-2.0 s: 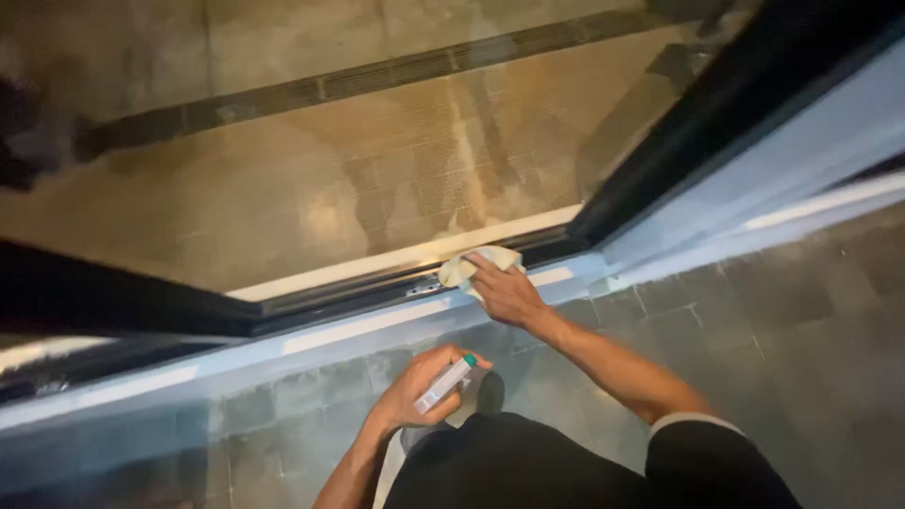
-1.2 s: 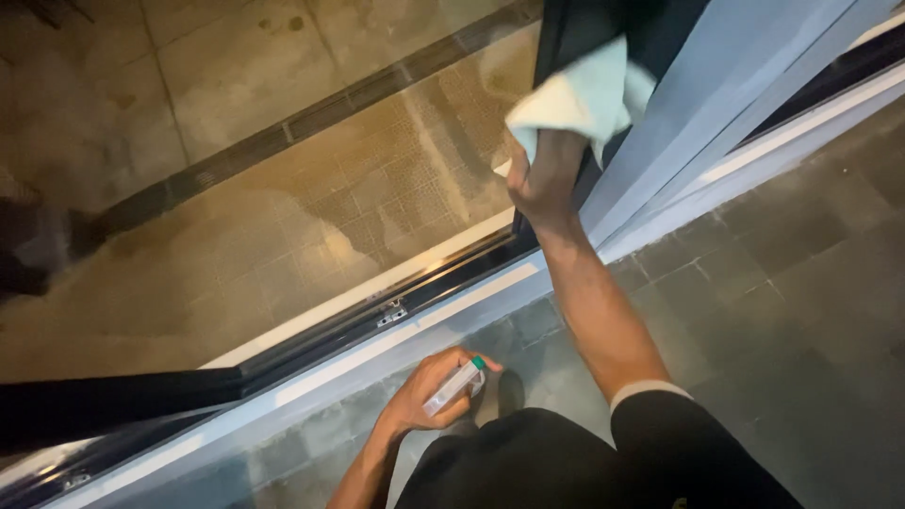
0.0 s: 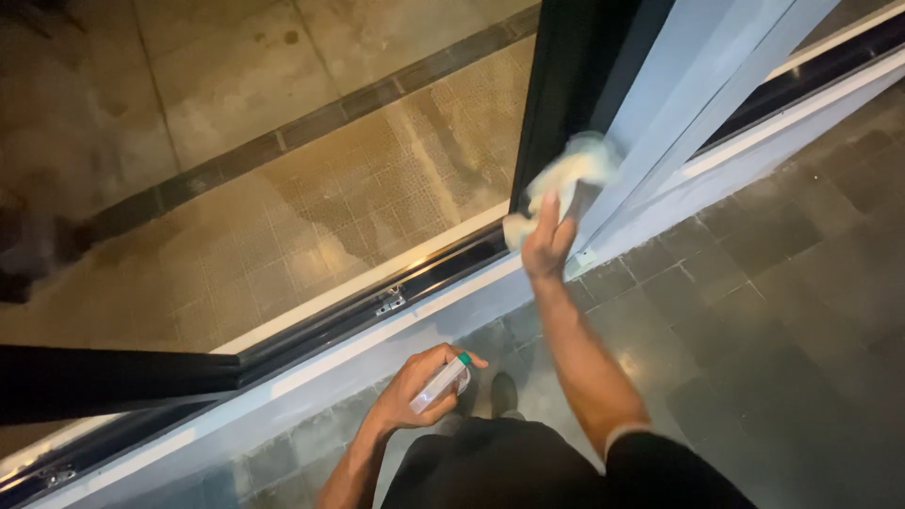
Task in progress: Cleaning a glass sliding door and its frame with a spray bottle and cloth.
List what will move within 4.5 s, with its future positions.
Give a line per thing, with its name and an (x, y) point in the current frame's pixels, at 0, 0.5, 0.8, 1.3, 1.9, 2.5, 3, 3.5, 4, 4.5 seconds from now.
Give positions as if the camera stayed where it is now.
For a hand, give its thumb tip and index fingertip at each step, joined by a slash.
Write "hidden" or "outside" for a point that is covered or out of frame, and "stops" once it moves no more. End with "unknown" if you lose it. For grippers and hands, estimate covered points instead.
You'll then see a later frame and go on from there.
clear spray bottle with green nozzle: (441, 383) (435, 397) (387, 413) (304, 436) (309, 419) (306, 422) (335, 401) (348, 384) (298, 419) (246, 461)
pale yellow cloth: (563, 181) (574, 125) (543, 206) (469, 264) (534, 226) (441, 282) (601, 87) (537, 214) (467, 271) (400, 307)
left hand: (452, 393)/(459, 379) (448, 406)/(460, 384) (401, 420)/(404, 404) (316, 444)/(323, 429) (320, 424)/(325, 412) (315, 429)/(320, 418) (342, 411)/(353, 394) (357, 390)/(365, 375) (307, 426)/(312, 413) (256, 468)/(261, 452)
right hand: (552, 197)/(559, 172) (514, 149)/(532, 127) (508, 213)/(525, 198) (447, 274)/(457, 266) (520, 218)/(522, 216) (426, 283)/(422, 290) (555, 122)/(619, 85) (505, 216)/(520, 204) (447, 265)/(454, 262) (388, 297)/(384, 300)

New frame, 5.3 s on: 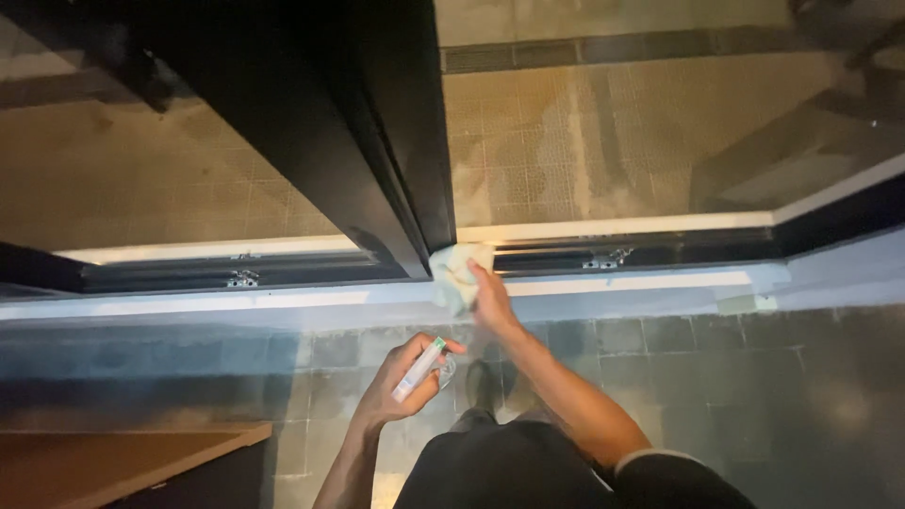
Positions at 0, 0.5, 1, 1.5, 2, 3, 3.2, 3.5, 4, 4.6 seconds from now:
clear spray bottle with green nozzle: (423, 369) (431, 367) (440, 358) (477, 353) (497, 365) (571, 336) (575, 333) (547, 340) (502, 354) (576, 335)
pale yellow cloth: (458, 274) (425, 138) (462, 263) (515, 299) (524, 104) (656, 208) (781, 205) (814, 199) (518, 190) (822, 152)
left hand: (434, 377)/(441, 362) (442, 375)/(454, 352) (453, 367)/(467, 344) (488, 358)/(499, 340) (510, 374)/(522, 347) (583, 345)/(588, 328) (584, 342)/(593, 327) (557, 350)/(563, 337) (513, 364)/(517, 349) (583, 347)/(603, 331)
right hand: (471, 264)/(456, 274) (419, 184)/(420, 142) (469, 283)/(453, 265) (526, 288)/(512, 275) (495, 167)/(493, 119) (622, 222)/(623, 201) (723, 219)/(743, 197) (770, 198)/(794, 185) (475, 222)/(484, 186) (743, 170)/(779, 140)

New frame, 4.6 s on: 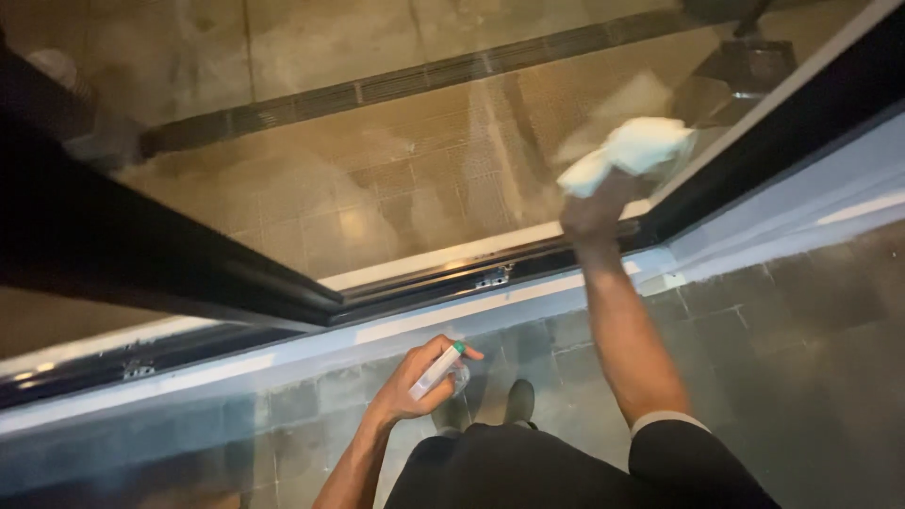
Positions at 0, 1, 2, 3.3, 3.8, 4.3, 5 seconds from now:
clear spray bottle with green nozzle: (440, 372) (404, 383) (434, 359) (340, 424) (369, 416) (421, 382) (649, 344)
pale yellow cloth: (629, 153) (456, 254) (625, 201) (445, 241) (384, 290) (544, 255) (719, 379)
left hand: (449, 382)/(465, 362) (414, 393)/(421, 375) (442, 368)/(450, 354) (350, 428)/(352, 415) (379, 421)/(380, 405) (430, 389)/(437, 376) (683, 358)/(669, 341)
right hand: (570, 180)/(593, 148) (448, 277)/(435, 259) (566, 219)/(604, 191) (412, 269)/(449, 231) (397, 311)/(375, 298) (539, 286)/(529, 266) (771, 368)/(735, 344)

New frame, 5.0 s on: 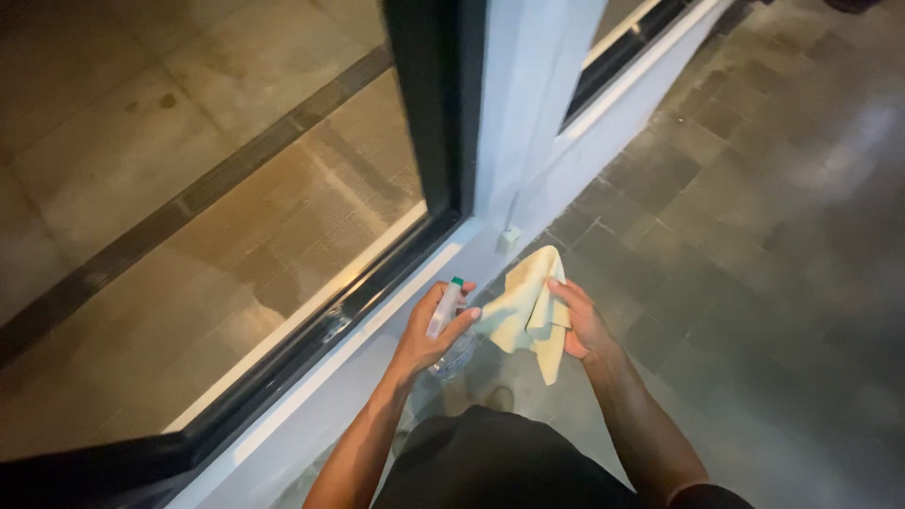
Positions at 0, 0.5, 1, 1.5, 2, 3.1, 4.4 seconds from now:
clear spray bottle with green nozzle: (447, 317) (584, 246) (666, 137) (740, 51) (792, 14) outside (687, 59)
pale yellow cloth: (529, 308) (622, 296) (705, 156) (756, 133) (801, 86) outside outside
left hand: (475, 313)/(464, 304) (611, 258)/(602, 250) (693, 143)/(690, 136) (767, 58)/(764, 58) (824, 11)/(816, 13) outside (688, 44)/(681, 49)
right hand: (553, 279)/(529, 272) (617, 289)/(610, 260) (710, 171)/(730, 148) (781, 110)/(774, 105) (760, 83)/(743, 77) outside outside

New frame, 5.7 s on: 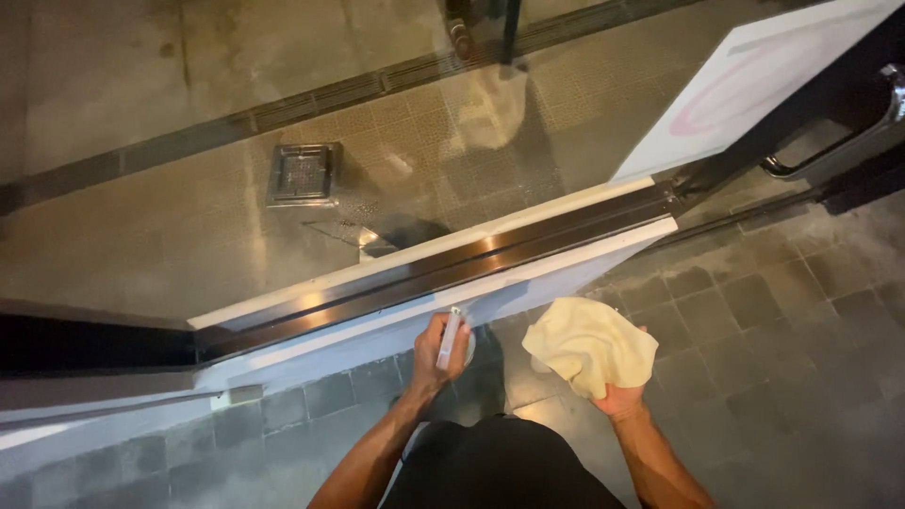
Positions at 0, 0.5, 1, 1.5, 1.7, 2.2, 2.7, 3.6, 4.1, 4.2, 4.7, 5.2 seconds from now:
clear spray bottle with green nozzle: (450, 339) (405, 350) (317, 395) (326, 386) (349, 371) (337, 372) (286, 419) (289, 427) (246, 456) (231, 464) (186, 477) (258, 442)
pale yellow cloth: (591, 345) (651, 218) (513, 158) (387, 217) (501, 155) (557, 206) (432, 168) (545, 194) (386, 209) (310, 228) (131, 332) (307, 247)
left hand: (464, 328)/(458, 323) (416, 335)/(411, 316) (326, 377)/(323, 359) (337, 371)/(337, 353) (359, 355)/(360, 340) (348, 357)/(350, 340) (294, 403)/(294, 386) (295, 410)/(299, 392) (251, 439)/(252, 421) (235, 447)/(232, 423) (192, 460)/(194, 436) (267, 428)/(271, 406)
right hand: (644, 334)/(600, 316) (661, 212)/(641, 187) (465, 189)/(499, 158) (363, 256)/(366, 209) (450, 180)/(531, 130) (542, 212)/(536, 202) (371, 196)/(427, 155) (519, 205)/(561, 175) (343, 225)/(401, 196) (268, 254)/(313, 214) (152, 363)/(99, 341) (297, 273)/(289, 258)

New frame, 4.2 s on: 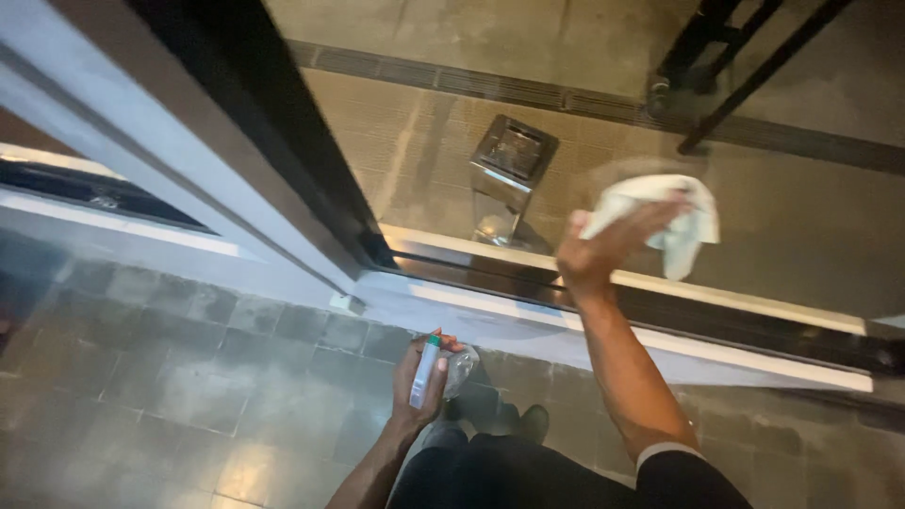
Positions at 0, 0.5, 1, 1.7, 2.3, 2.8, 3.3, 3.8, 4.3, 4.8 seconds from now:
clear spray bottle with green nozzle: (430, 370) (406, 360) (487, 368) (528, 378) (420, 371) (390, 377) (402, 382) (364, 399) (399, 372) (388, 377)
pale yellow cloth: (656, 215) (397, 212) (586, 222) (875, 296) (538, 167) (418, 241) (508, 253) (410, 242) (528, 268) (463, 216)
left hand: (442, 358)/(441, 335) (419, 350)/(424, 330) (505, 361)/(506, 343) (544, 369)/(542, 352) (432, 359)/(433, 341) (401, 363)/(401, 345) (415, 368)/(413, 351) (372, 384)/(371, 366) (410, 357)/(411, 344) (396, 361)/(397, 347)
right hand: (586, 214)/(674, 205) (393, 246)/(372, 206) (561, 240)/(563, 224) (778, 278)/(859, 278) (494, 219)/(483, 179) (412, 257)/(394, 240) (490, 266)/(487, 260) (423, 268)/(417, 255) (502, 256)/(497, 232) (505, 250)/(505, 226)

